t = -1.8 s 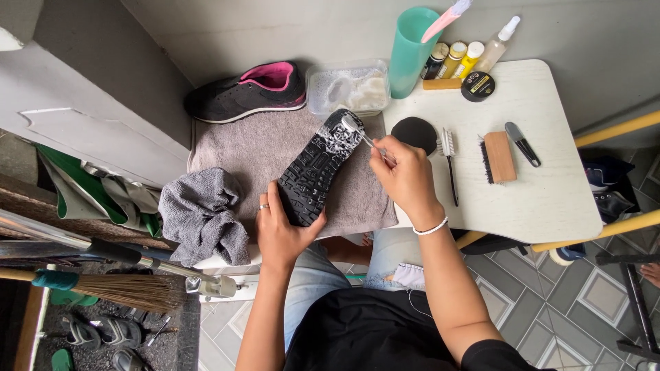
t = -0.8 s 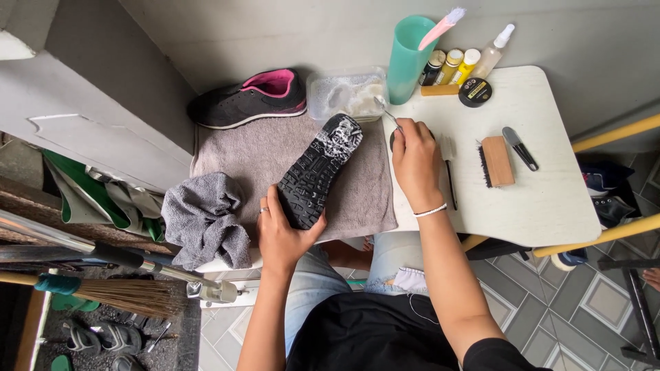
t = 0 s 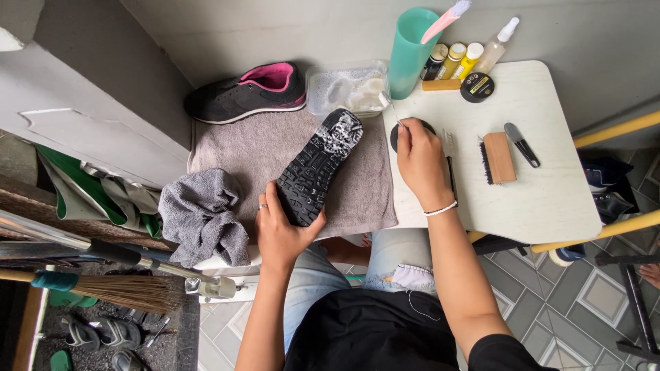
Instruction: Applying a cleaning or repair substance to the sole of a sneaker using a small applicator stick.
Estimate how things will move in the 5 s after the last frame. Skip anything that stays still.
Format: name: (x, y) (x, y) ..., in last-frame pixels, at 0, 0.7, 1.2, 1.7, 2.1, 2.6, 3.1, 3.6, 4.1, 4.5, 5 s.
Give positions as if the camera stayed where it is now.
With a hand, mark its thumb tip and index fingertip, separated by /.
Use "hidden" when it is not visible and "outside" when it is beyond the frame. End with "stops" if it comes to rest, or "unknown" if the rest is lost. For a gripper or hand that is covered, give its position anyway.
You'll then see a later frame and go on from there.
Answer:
clear-handled toothbrush: (396, 116) (377, 135) (364, 153) (367, 151) (370, 149) (360, 143) (372, 149) (359, 143) (378, 150) (369, 140) (345, 146)
right hand: (405, 126)/(401, 123) (387, 145)/(379, 138) (374, 166)/(370, 157) (376, 164)/(369, 157) (379, 161)/(373, 157) (369, 152)/(364, 148) (385, 160)/(377, 157) (368, 151)/(363, 148) (390, 159)/(383, 155) (378, 152)/(373, 152) (351, 155)/(348, 155)

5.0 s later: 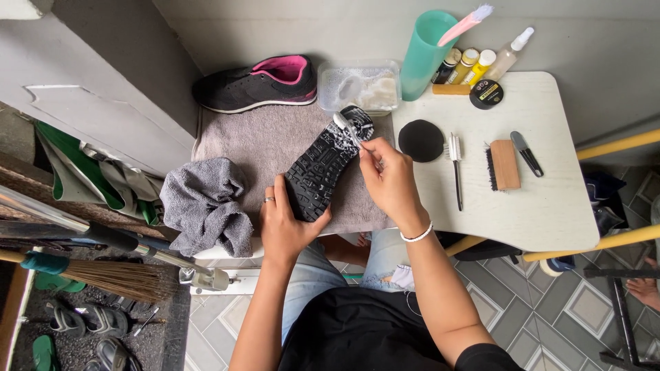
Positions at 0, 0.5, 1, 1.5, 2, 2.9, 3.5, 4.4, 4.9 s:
black sneaker with foamy treaded sole: (325, 164) (325, 163) (325, 163) (325, 164) (325, 163) (327, 164) (337, 172) (321, 160) (321, 161)
clear-handled toothbrush: (358, 143) (375, 134) (357, 147) (356, 146) (370, 145) (371, 145) (378, 135) (386, 128) (384, 129)
left hand: (329, 209)/(282, 175) (328, 209)/(282, 175) (328, 209)/(282, 174) (328, 209)/(281, 174) (327, 209)/(282, 174) (329, 209)/(282, 174) (333, 214)/(299, 181) (327, 204)/(277, 177) (327, 205)/(278, 177)
right hand: (363, 153)/(360, 153) (383, 144)/(377, 142) (364, 157)/(359, 154) (364, 155)/(361, 155) (381, 155)/(375, 152) (382, 155)/(377, 150) (392, 138)/(395, 148) (394, 140)/(392, 131) (389, 138)/(387, 130)

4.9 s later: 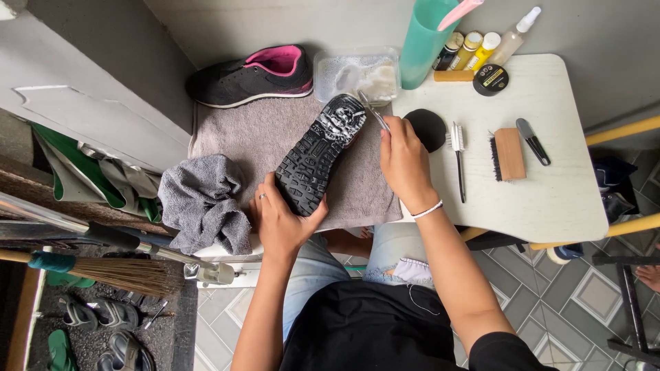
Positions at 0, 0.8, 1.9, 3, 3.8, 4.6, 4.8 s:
clear-handled toothbrush: (382, 121) (365, 127) (407, 115) (417, 125) (386, 145) (379, 153) (371, 153)
right hand: (387, 130)/(385, 121) (374, 134)/(370, 134) (418, 128)/(411, 128) (426, 137)/(422, 131) (394, 156)/(388, 147) (389, 166)/(380, 153) (383, 163)/(373, 153)

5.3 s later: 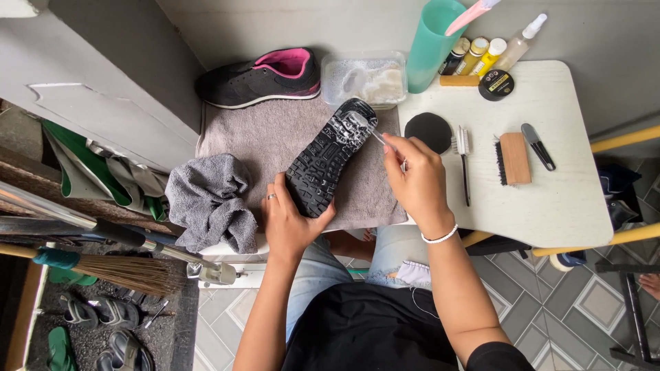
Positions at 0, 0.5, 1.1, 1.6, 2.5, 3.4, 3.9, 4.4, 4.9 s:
clear-handled toothbrush: (381, 140) (371, 140) (385, 140) (372, 147) (387, 140) (395, 137) (393, 141) (404, 145) (392, 139)
right hand: (390, 149)/(384, 138) (378, 145)/(371, 139) (397, 148)/(388, 144) (382, 153)/(376, 151) (399, 149)/(389, 142) (404, 147)/(398, 142) (404, 151)/(397, 142) (415, 154)/(410, 149) (401, 146)/(397, 144)

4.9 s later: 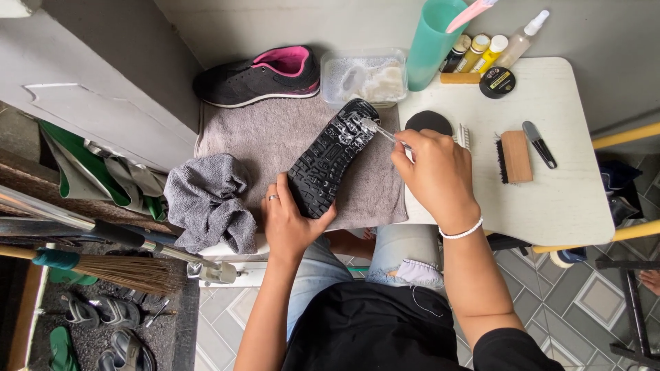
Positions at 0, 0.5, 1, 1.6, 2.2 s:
clear-handled toothbrush: (392, 138) (386, 152) (395, 153) (393, 124) (408, 127)
right hand: (401, 145)/(397, 143) (395, 159)/(391, 156) (406, 162)/(400, 158) (404, 133)/(397, 125) (417, 140)/(413, 128)

